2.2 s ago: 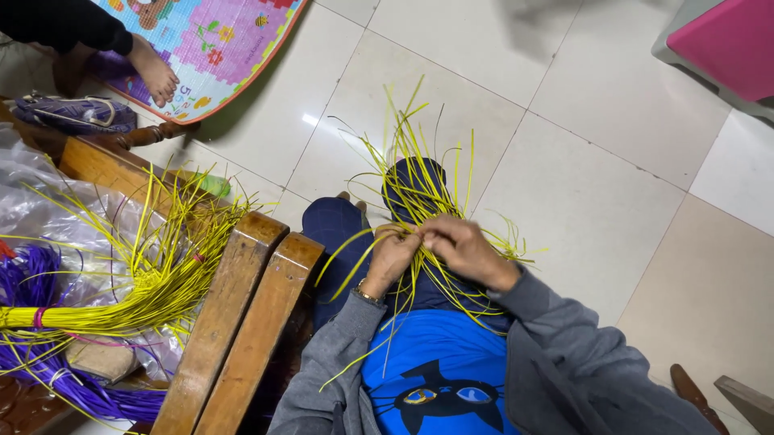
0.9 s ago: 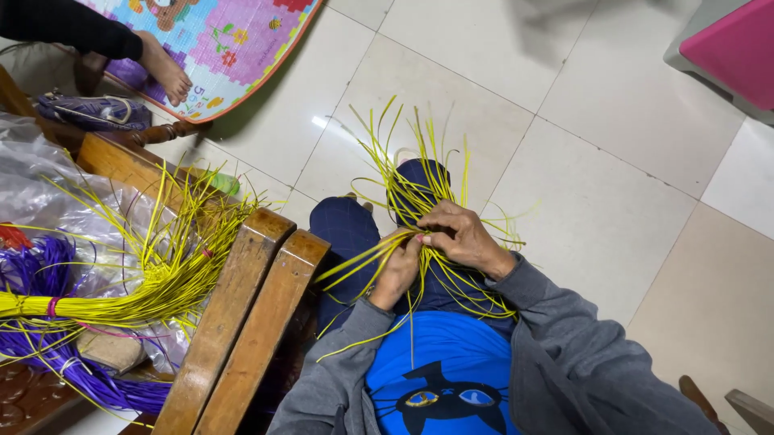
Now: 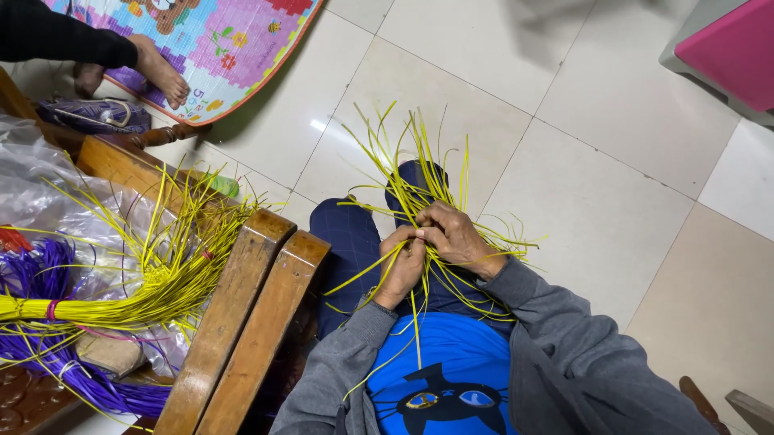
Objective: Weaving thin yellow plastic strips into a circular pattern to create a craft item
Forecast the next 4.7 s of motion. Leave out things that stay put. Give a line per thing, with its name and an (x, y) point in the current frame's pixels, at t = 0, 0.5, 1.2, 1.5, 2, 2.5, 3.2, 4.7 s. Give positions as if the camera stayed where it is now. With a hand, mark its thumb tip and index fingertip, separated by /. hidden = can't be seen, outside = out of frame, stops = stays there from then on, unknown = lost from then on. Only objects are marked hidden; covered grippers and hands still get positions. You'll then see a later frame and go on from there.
right hand: (419, 230)/(419, 223) (432, 224)/(433, 226) (440, 249)/(434, 249) (441, 220)/(439, 220) (431, 230)/(426, 227) (443, 261)/(439, 265) (436, 247)/(443, 232) (439, 242)/(432, 243)

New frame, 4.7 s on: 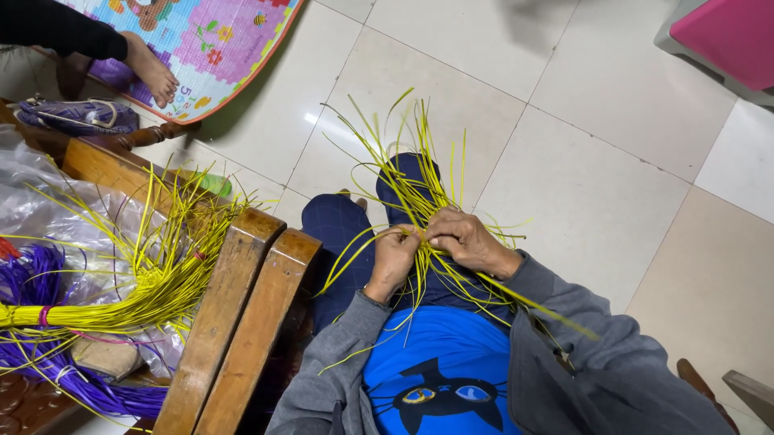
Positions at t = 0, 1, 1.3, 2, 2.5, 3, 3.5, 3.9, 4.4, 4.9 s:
right hand: (432, 239)/(425, 240) (437, 258)/(436, 261) (434, 237)/(421, 220) (432, 240)/(426, 223) (417, 235)/(413, 230) (423, 221)/(430, 222) (430, 231)/(416, 233) (417, 244)/(412, 243) (422, 234)/(417, 234) (428, 250)/(421, 247)

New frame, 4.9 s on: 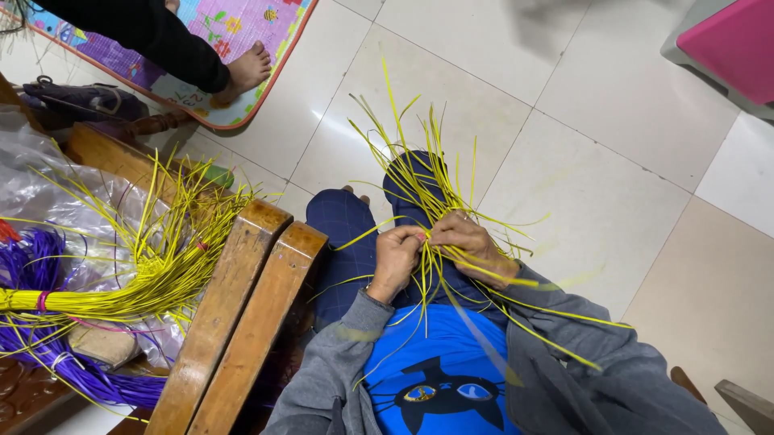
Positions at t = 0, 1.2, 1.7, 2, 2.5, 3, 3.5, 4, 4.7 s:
right hand: (434, 245)/(427, 243) (440, 224)/(433, 223) (440, 255)/(436, 257) (437, 223)/(434, 226) (431, 242)/(429, 241) (431, 267)/(437, 263) (435, 262)/(431, 247) (436, 236)/(433, 234) (452, 232)/(443, 218)

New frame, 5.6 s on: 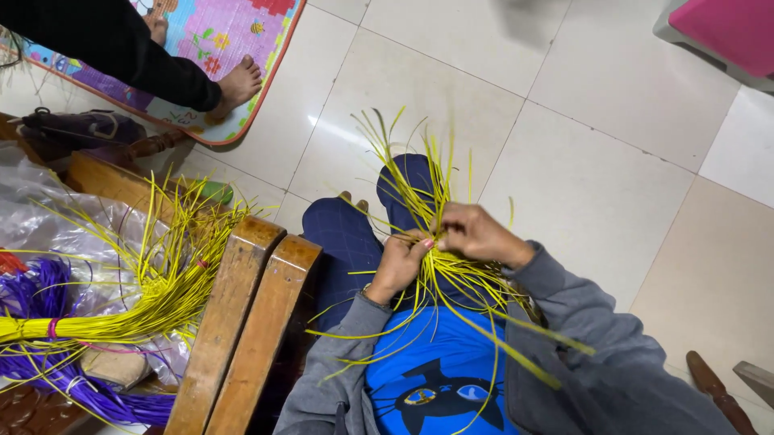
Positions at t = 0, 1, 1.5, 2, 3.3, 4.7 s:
left hand: (428, 242)/(431, 248) (421, 237)/(424, 236) (427, 241)/(428, 242) (412, 238)/(416, 243) (416, 240)/(418, 244) (418, 243)/(422, 243)
right hand: (436, 242)/(437, 236) (433, 246)/(423, 244) (434, 239)/(417, 221) (436, 240)/(427, 226) (414, 241)/(409, 235) (434, 256)/(429, 254)

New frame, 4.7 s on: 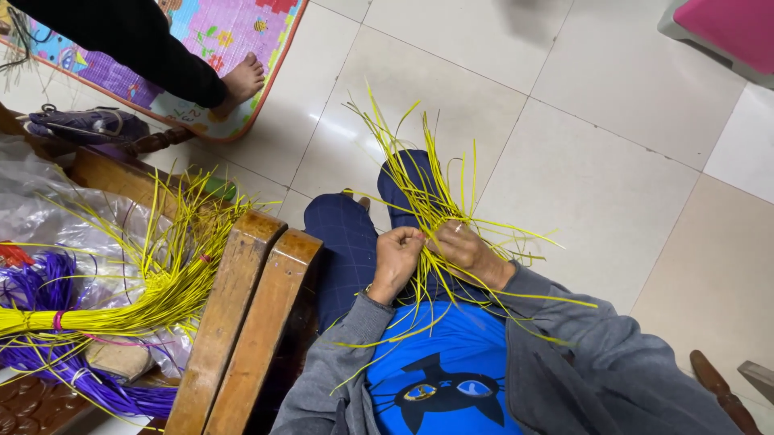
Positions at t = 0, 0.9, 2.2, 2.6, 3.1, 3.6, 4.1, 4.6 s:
yellow plastic strip weaving: (432, 230) (427, 235) (434, 233) (432, 232) (429, 233) (435, 234) (446, 228) (449, 227)
left hand: (419, 239)/(423, 240) (423, 239)/(424, 237) (419, 217)/(425, 212) (418, 241)/(413, 236) (412, 243)/(418, 243) (414, 245)/(422, 249) (421, 234)/(426, 231) (421, 232)/(418, 233)
right hand: (435, 253)/(431, 250) (433, 238)/(422, 236) (431, 267)/(440, 251) (437, 244)/(443, 242) (424, 233)/(418, 225) (434, 225)/(431, 229) (438, 261)/(444, 239) (441, 251)/(444, 230)

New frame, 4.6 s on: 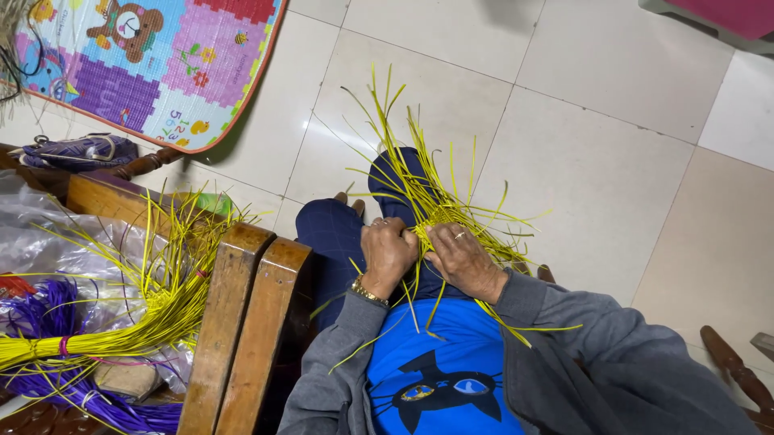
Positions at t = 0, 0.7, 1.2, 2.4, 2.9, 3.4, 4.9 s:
yellow plastic strip weaving: (434, 226) (433, 227) (427, 230) (425, 226) (422, 225) (418, 222) (416, 233)
left hand: (407, 233)/(404, 235) (398, 229)/(396, 222) (404, 236)/(411, 237) (401, 241)/(399, 242) (374, 255)/(367, 258) (408, 223)/(413, 224) (406, 234)/(412, 241)
right hand: (427, 251)/(427, 229) (426, 250)/(428, 226) (415, 236)/(412, 228) (406, 236)/(410, 235) (407, 231)/(399, 226) (410, 221)/(404, 206) (410, 120)/(410, 115)

